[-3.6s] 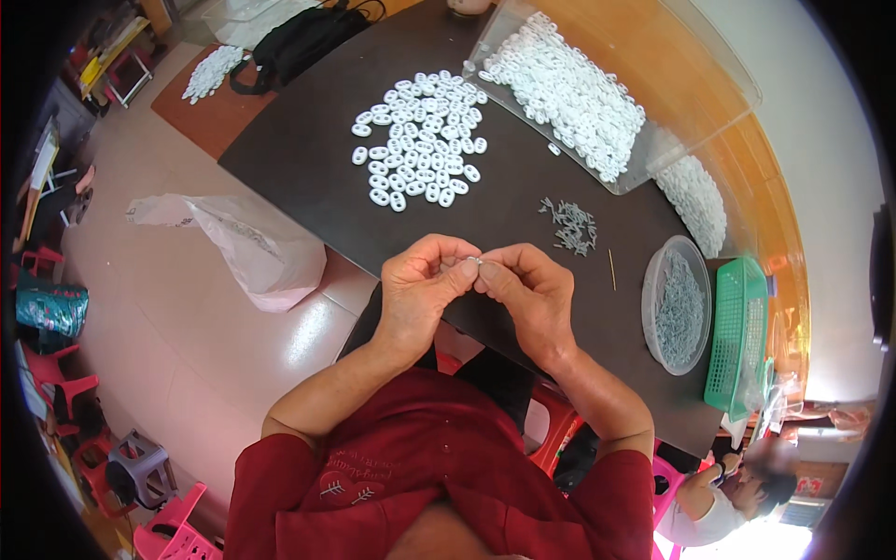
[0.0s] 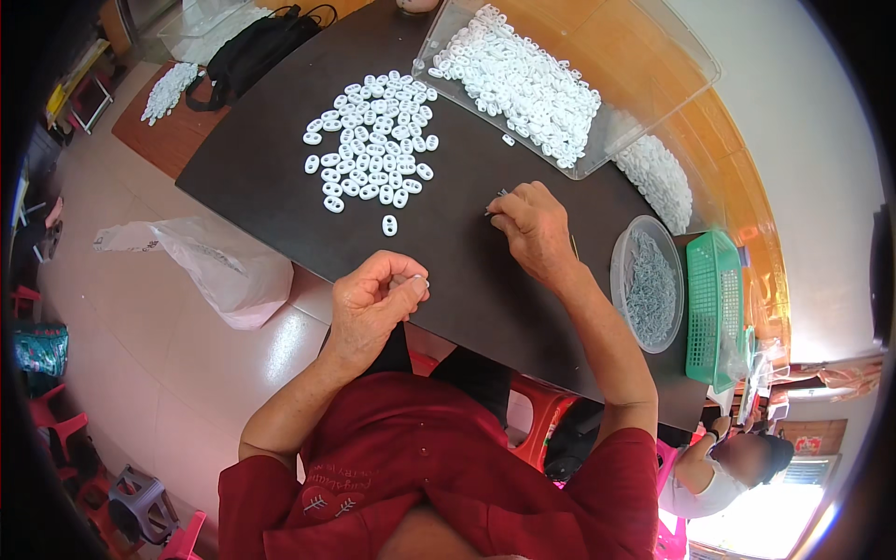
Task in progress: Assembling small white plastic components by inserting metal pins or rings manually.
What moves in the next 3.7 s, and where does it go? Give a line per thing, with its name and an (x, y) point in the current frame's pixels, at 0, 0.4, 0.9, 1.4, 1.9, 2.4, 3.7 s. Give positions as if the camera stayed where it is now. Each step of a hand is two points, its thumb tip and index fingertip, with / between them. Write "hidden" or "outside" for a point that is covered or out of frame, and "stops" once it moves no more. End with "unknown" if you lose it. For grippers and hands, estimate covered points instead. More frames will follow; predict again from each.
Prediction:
small white plastic clip: (424, 280) (425, 279) (420, 270) (429, 275) (429, 276) (428, 273) (373, 257)
short grey pin: hidden hidden (458, 257) (438, 276) (437, 276) hidden (386, 254)
left hand: (422, 281)/(424, 277) (420, 278)/(422, 274) (422, 271)/(426, 262) (432, 276)/(434, 274) (433, 279)/(434, 278) (431, 283)/(430, 277) (375, 262)/(377, 248)
right hand: (501, 216)/(500, 210) (499, 213)/(501, 211) (470, 263)/(472, 251) (452, 281)/(449, 271) (447, 282)/(447, 274) (443, 277)/(443, 269) (421, 227)/(424, 220)

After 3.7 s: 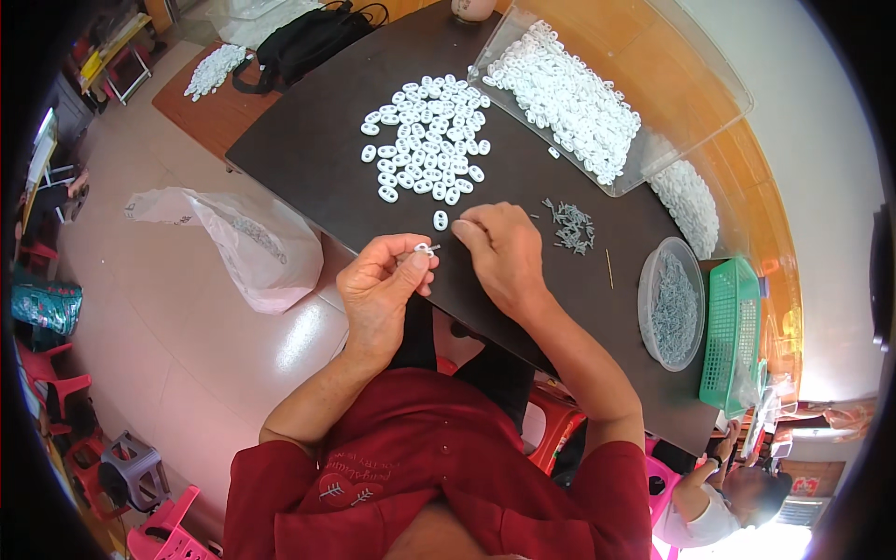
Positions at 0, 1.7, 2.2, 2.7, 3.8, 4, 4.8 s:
small white plastic clip: (423, 249) (410, 230) (481, 241) (490, 249) (503, 266) stops
white oval two-hole plastic shell: (440, 220) (437, 242) (496, 249) (511, 258) (522, 271) stops
short grey pin: (435, 248) (419, 225) (488, 238) (499, 247) (510, 271) stops
left hand: (425, 254)/(427, 241) (400, 224)/(407, 219) (472, 235)/(480, 235) (485, 243)/(491, 244) (499, 262)/(502, 262) (502, 266)/(505, 266) unknown
right hand: (468, 227)/(471, 220) (437, 245)/(438, 224) (501, 245)/(499, 235) (519, 266)/(522, 254) (524, 275)/(526, 258) (525, 278)/(526, 258) (531, 267)/(526, 251)

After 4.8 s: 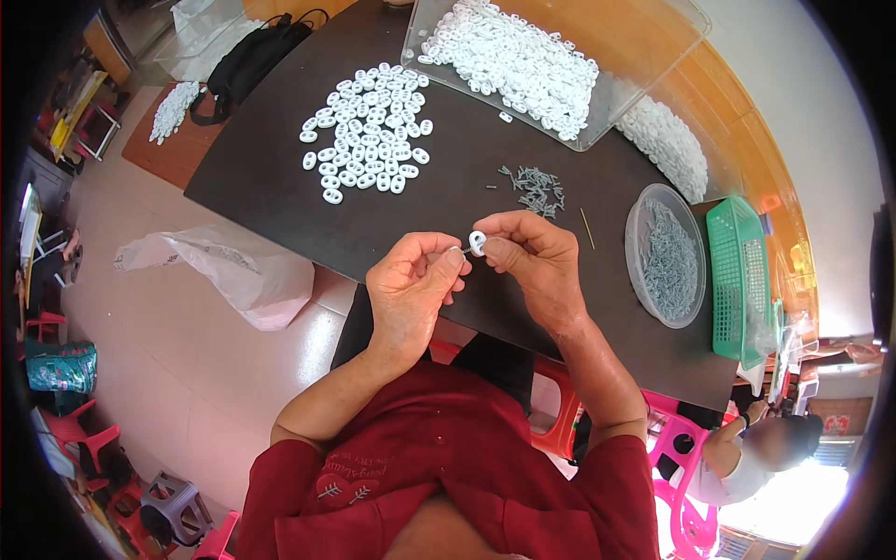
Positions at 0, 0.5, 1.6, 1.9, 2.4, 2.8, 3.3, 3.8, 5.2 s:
small white plastic clip: (455, 251) (454, 252) (465, 259) (466, 261) (471, 260) (471, 263) (473, 264) (472, 270) (482, 270)
right hand: (488, 242)/(481, 226) (485, 248)/(476, 231) (486, 253)/(475, 240) (481, 263)/(477, 240) (476, 264)/(475, 236) (476, 270)/(479, 241) (476, 273)/(477, 244) (477, 273)/(480, 245) (485, 275)/(494, 246)

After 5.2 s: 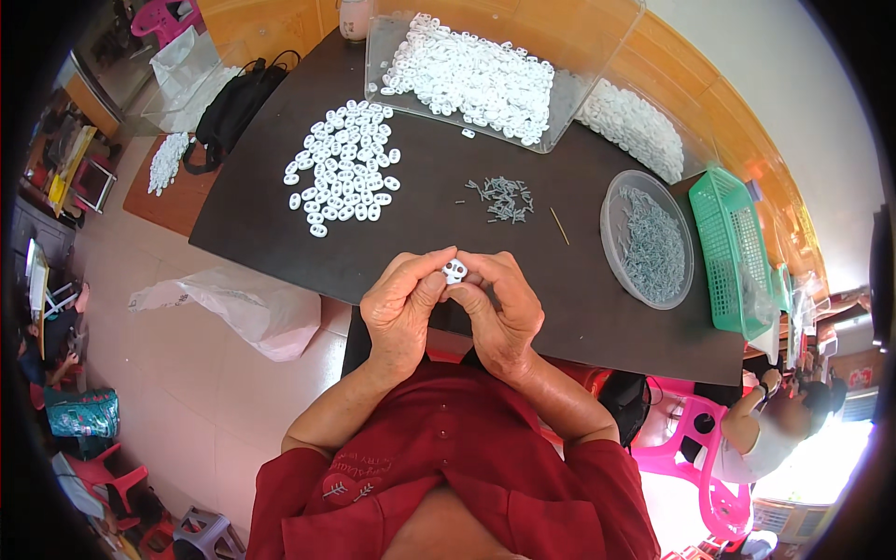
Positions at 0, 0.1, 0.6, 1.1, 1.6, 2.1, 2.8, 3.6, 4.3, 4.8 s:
small white plastic clip: (454, 279) (456, 276) (454, 271) (455, 272) (447, 272) (445, 276) (469, 267) (671, 87) hidden hidden
white oval two-hole plastic shell: (455, 269) (458, 266) (456, 261) (454, 263) (446, 264) (446, 270) (470, 264) (671, 86) hidden hidden
small white plastic clip: (468, 133) (468, 133) (468, 133) (468, 133) (468, 133) (468, 133) (468, 133) (468, 133) (468, 133) (458, 159)
white oval two-hole plastic shell: (318, 230) (318, 230) (318, 230) (318, 230) (318, 230) (318, 230) (318, 230) (318, 230) (353, 228) (371, 222)
left hand: (445, 273)/(452, 251) (447, 271)/(454, 251) (444, 264)/(451, 245) (448, 267)/(454, 245) (437, 265)/(443, 248) (435, 269)/(442, 254) (455, 273)/(457, 244) (290, 248)/(286, 234) (346, 252)/(355, 228) (411, 242)/(411, 219)
right hand: (459, 283)/(461, 256) (460, 282)/(464, 255) (459, 274)/(467, 250) (455, 275)/(465, 250) (441, 280)/(456, 252) (441, 277)/(456, 254) (483, 266)/(485, 254) (670, 84)/(675, 82) (589, 139)/(587, 132) (487, 137)/(490, 137)

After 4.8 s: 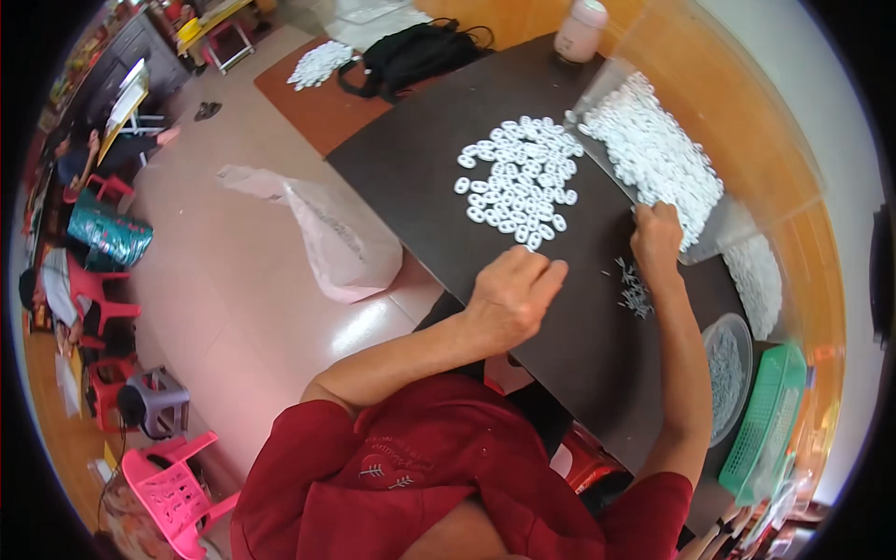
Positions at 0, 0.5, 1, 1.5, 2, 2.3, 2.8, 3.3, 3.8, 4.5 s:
small white plastic clip: (619, 230) (600, 253) (576, 279) (567, 292) (559, 298) (554, 302) (559, 306) (565, 310) stops
left hand: (547, 284)/(562, 266) (575, 299)/(588, 283) (567, 282)/(570, 261) (563, 295)/(566, 277) (563, 301)/(568, 299) (553, 300)/(557, 298) unknown
right hand: (640, 216)/(642, 217) (631, 225)/(634, 224) (585, 276)/(581, 271) (576, 297)/(580, 283) (562, 326)/(568, 307) (593, 310)/(593, 291) (608, 272)/(607, 273) (580, 322)/(581, 314) (574, 326)/(574, 316) (570, 323)/(572, 313)

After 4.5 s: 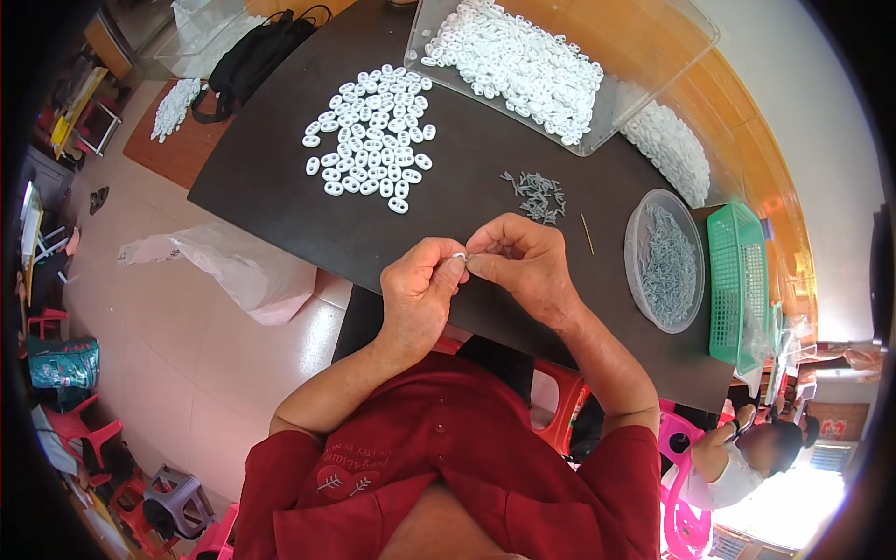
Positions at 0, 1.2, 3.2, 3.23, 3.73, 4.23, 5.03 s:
small white plastic clip: (459, 256) (422, 243) (435, 241) (436, 241) (441, 244) (451, 245) (454, 255)
white oval two-hole plastic shell: (398, 206) (398, 206) (448, 230) (449, 231) (444, 237) (452, 237) (455, 244)
short grey pin: (468, 258) (429, 238) (442, 239) (443, 239) hidden hidden hidden
left hand: (461, 259)/(466, 255) (419, 246)/(424, 235) (438, 247)/(441, 234) (438, 247)/(441, 234) (441, 246)/(440, 217) (442, 236)/(447, 216) (443, 250)/(449, 224)
right hand: (471, 260)/(470, 249) (446, 232)/(444, 236) (462, 237)/(459, 223) (463, 238)/(459, 223) (462, 243)/(454, 231) (458, 254)/(460, 227) (459, 267)/(459, 235)

